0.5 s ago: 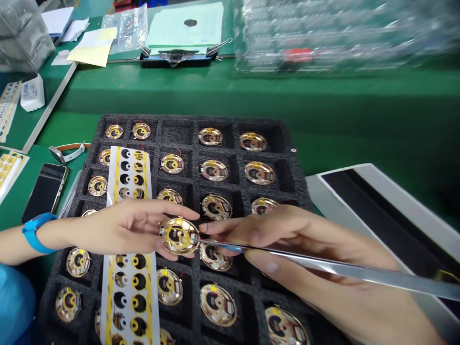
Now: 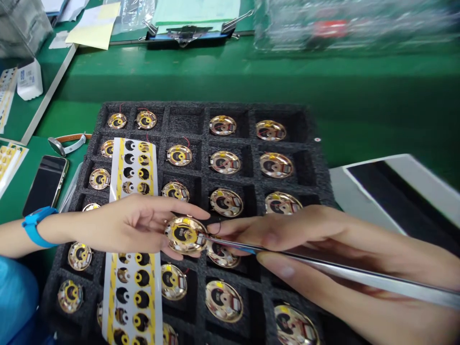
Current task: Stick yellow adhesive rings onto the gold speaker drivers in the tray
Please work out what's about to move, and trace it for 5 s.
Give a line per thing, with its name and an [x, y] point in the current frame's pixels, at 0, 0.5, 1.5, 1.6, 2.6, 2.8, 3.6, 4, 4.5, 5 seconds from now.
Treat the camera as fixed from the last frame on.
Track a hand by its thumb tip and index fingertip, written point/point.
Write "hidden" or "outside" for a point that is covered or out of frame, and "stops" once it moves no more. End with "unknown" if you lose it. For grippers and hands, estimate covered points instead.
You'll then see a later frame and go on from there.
gold speaker driver: [187, 235] [184, 233] [171, 227] [169, 225] [158, 204] [135, 157] [174, 122] [172, 125] [177, 125] [177, 125]
metal tweezers: [338, 270] [342, 276] [300, 289] [296, 290] [185, 302] [182, 295] [284, 168] [278, 165] [295, 163] [289, 161]
yellow adhesive ring: [185, 233] [184, 231] [170, 225] [168, 224] [156, 198] [135, 152] hidden hidden hidden hidden
left hand: [177, 249]/[220, 225] [184, 244]/[213, 227] [185, 229]/[183, 221] [184, 219]/[183, 218] [151, 204]/[162, 187] [135, 159]/[145, 141] [171, 104]/[168, 101] [173, 107]/[170, 104] [166, 89]/[163, 84] [128, 137]/[129, 134]
right hand: [248, 248]/[257, 255] [240, 248]/[242, 254] unknown

